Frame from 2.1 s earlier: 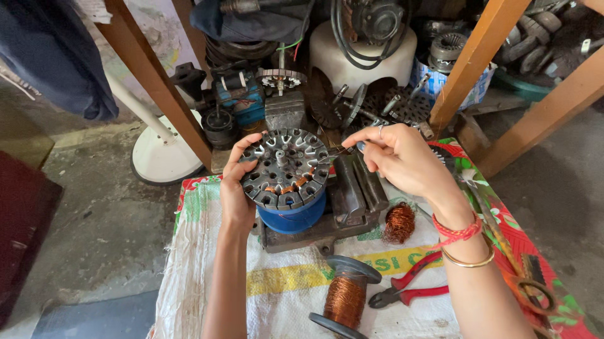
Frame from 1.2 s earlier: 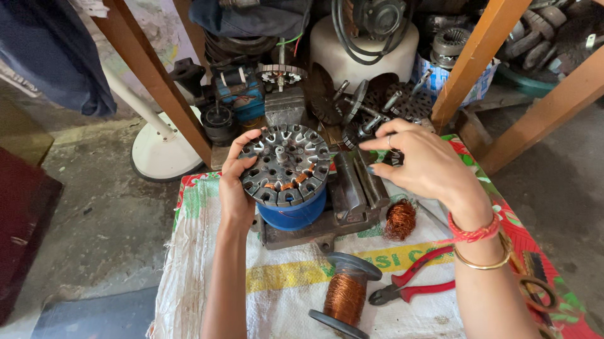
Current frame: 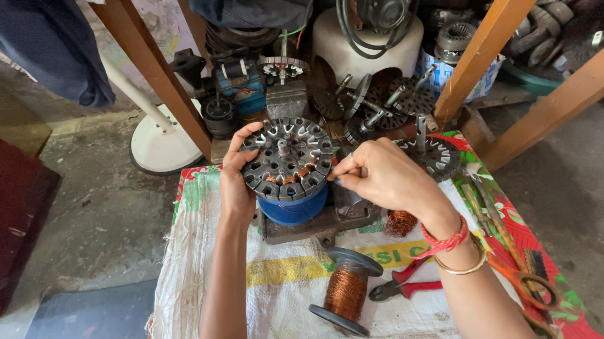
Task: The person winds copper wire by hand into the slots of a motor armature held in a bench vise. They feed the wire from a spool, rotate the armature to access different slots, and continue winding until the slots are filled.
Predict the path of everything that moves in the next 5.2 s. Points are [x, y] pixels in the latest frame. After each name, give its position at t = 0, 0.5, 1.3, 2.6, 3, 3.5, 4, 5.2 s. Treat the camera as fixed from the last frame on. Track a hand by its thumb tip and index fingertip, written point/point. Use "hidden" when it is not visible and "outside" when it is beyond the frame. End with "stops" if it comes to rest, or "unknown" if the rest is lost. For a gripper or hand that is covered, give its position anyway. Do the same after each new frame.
thin copper wire strand: [327, 178] [331, 173] [339, 160] [336, 144] [338, 141] [330, 180] [346, 149] [331, 181]
right hand: [346, 177]/[334, 170] [346, 177]/[336, 168] [364, 160]/[349, 163] [355, 161]/[345, 141] [357, 151]/[346, 133] [342, 181]/[336, 174] [366, 154]/[356, 148] [344, 182]/[337, 173]

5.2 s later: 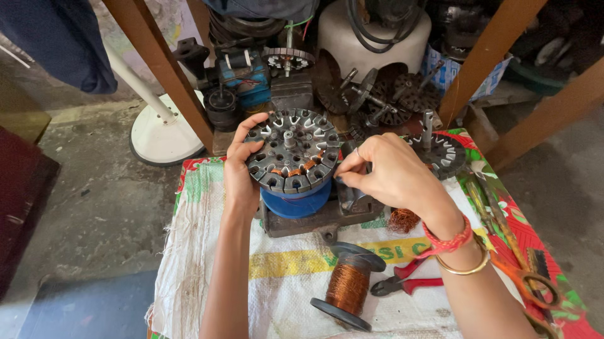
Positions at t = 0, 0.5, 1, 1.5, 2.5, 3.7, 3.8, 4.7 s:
thin copper wire strand: [334, 176] [343, 155] [359, 148] [363, 154] [334, 175] [363, 172] [364, 172] [334, 176]
right hand: [347, 177]/[340, 168] [366, 154]/[354, 150] [383, 150]/[368, 143] [389, 153]/[372, 149] [349, 176]/[341, 167] [381, 170]/[370, 166] [383, 172]/[374, 167] [342, 176]/[342, 170]

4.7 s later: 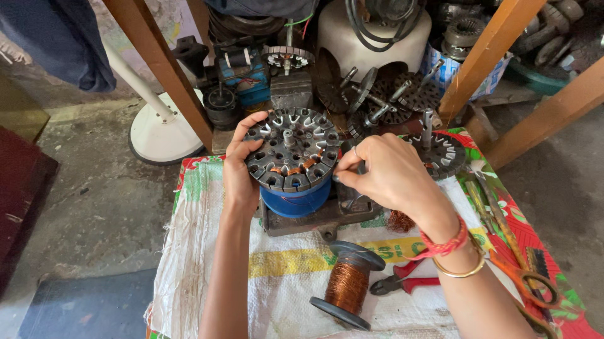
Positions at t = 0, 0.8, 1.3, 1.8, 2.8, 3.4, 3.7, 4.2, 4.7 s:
thin copper wire strand: [333, 175] [358, 143] [360, 153] [364, 156] [333, 176] [356, 144] [363, 160] [358, 141] [333, 175]
right hand: [341, 175]/[342, 169] [374, 147]/[367, 137] [383, 154]/[368, 150] [390, 157]/[372, 154] [350, 177]/[337, 170] [383, 146]/[365, 141] [385, 155]/[369, 154] [378, 156]/[368, 141] [345, 176]/[340, 167]

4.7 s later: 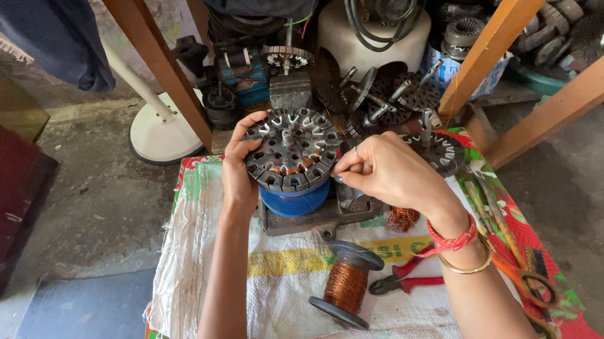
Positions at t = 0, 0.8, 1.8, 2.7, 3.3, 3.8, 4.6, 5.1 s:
thin copper wire strand: [332, 175] [359, 146] [340, 158] [344, 177] [361, 157] [368, 163] [338, 177] [342, 169]
left hand: [256, 142]/[262, 114] [255, 143]/[262, 114] [258, 152]/[264, 123] [267, 153]/[272, 125] [263, 153]/[269, 125] stops
right hand: [345, 176]/[339, 166] [375, 149]/[369, 140] [344, 168]/[340, 157] [359, 177]/[350, 179] [372, 160]/[368, 155] [380, 167]/[378, 162] [345, 181]/[344, 175] [354, 172]/[346, 167]

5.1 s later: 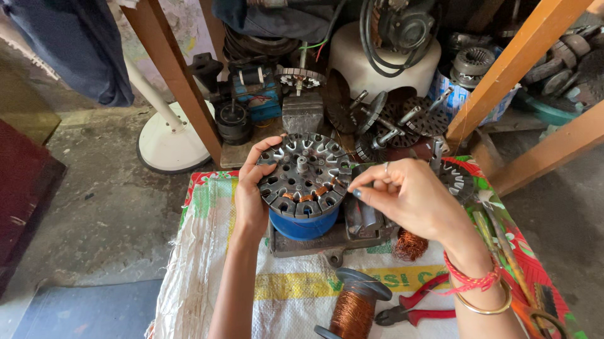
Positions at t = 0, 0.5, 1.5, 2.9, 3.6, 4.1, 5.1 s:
thin copper wire strand: [349, 190] [357, 187] [352, 177] [339, 204] [365, 180] [371, 176] [348, 208]
right hand: [362, 195]/[353, 189] [369, 188]/[368, 181] [359, 189]/[358, 172] [350, 206]/[343, 201] [377, 187]/[372, 178] [380, 180]/[377, 167] [372, 215]/[355, 211]

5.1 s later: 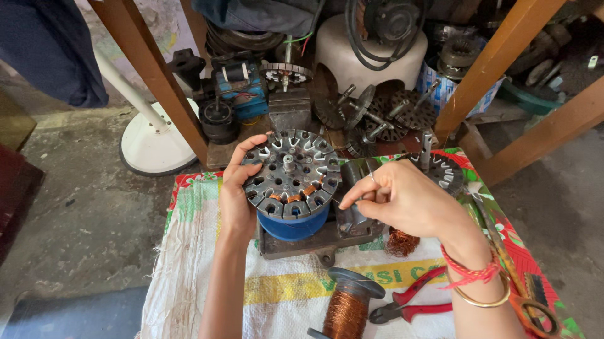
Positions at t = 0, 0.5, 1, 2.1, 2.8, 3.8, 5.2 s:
thin copper wire strand: [339, 205] [369, 170] [368, 166] [326, 211] [336, 199] [367, 162] [342, 178]
right hand: [364, 211]/[346, 208] [387, 171]/[378, 171] [382, 178]/[374, 162] [341, 215]/[328, 206] [350, 205]/[340, 199] [388, 166]/[376, 163] [346, 195]/[346, 180]

